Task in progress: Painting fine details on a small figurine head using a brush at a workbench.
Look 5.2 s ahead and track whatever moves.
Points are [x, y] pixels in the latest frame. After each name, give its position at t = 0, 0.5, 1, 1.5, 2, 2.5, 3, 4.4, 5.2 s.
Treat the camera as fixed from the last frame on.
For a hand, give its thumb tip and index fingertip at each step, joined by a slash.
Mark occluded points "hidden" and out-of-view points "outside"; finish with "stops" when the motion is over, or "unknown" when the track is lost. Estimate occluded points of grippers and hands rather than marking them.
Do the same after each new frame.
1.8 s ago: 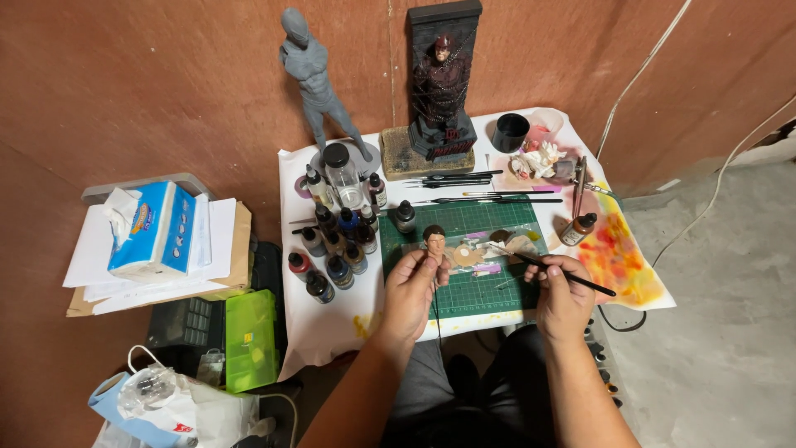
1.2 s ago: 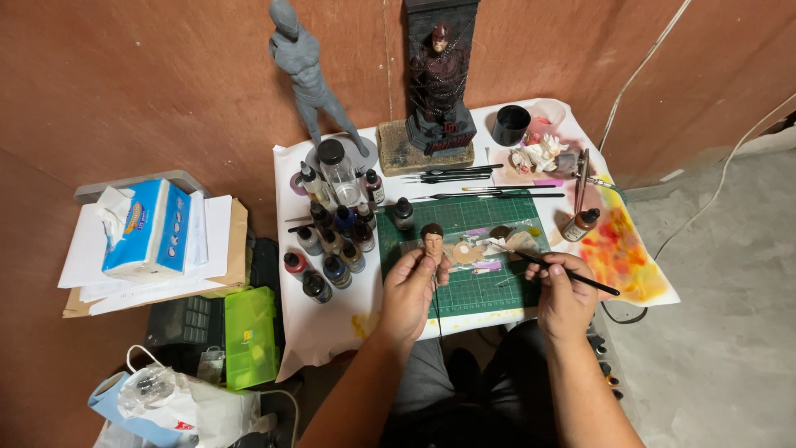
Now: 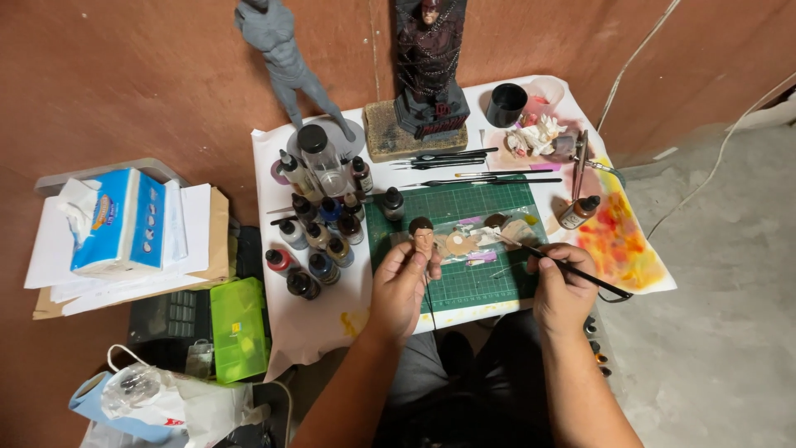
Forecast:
black-handled paintbrush: [570, 268] [575, 267] [572, 265] [603, 123] [576, 126] [583, 123] [578, 129] [581, 133] [581, 136]
right hand: [543, 257]/[553, 256] [556, 256]/[556, 249] [562, 261]/[559, 252] [598, 128]/[594, 123] [570, 127]/[565, 135] [571, 127]/[568, 132] [568, 133]/[570, 139] [566, 142]/[566, 137] [563, 142]/[566, 136]

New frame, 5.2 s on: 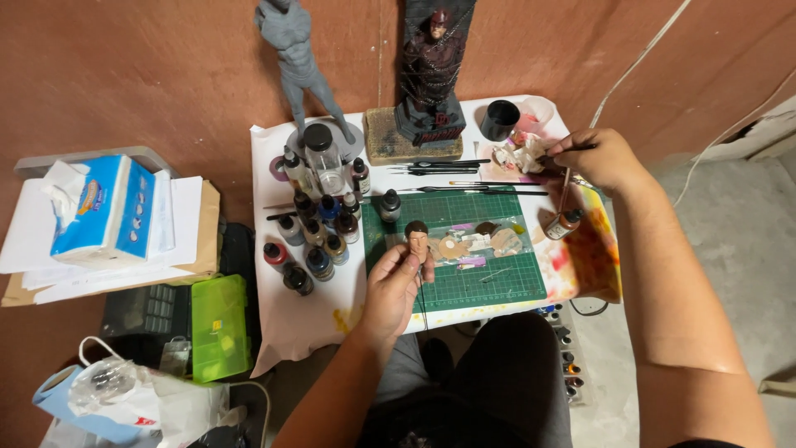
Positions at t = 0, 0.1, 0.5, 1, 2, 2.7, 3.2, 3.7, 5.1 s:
black-handled paintbrush: [566, 152] [568, 149] [586, 139] [571, 146] [575, 153] [580, 152] [588, 153] [595, 213] [533, 272]
right hand: [549, 156]/[552, 151] [551, 156]/[554, 150] [578, 145]/[578, 140] [560, 146]/[566, 145] [559, 158]/[563, 155] [560, 157]/[558, 153] [581, 154]/[577, 149] [597, 219]/[590, 217] [464, 393]/[464, 393]

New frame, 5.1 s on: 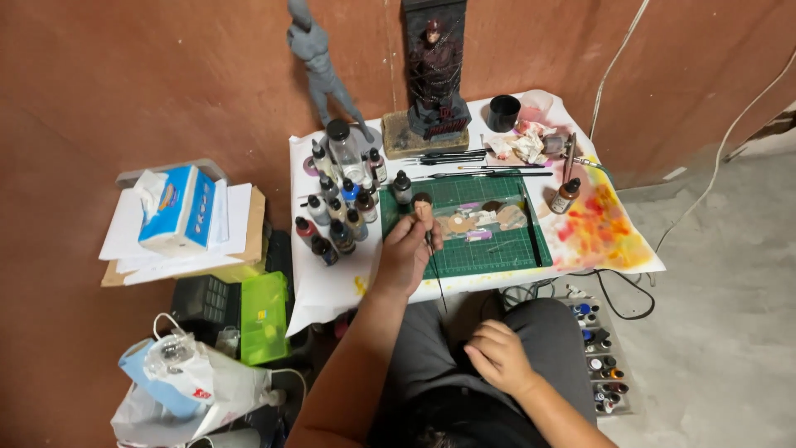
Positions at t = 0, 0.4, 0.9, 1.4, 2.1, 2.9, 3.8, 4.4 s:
right hand: [468, 345]/[470, 348] [470, 339]/[470, 337] [466, 330]/[470, 333] [477, 323]/[474, 322] [479, 317]/[477, 320] [472, 322]/[479, 330] stops

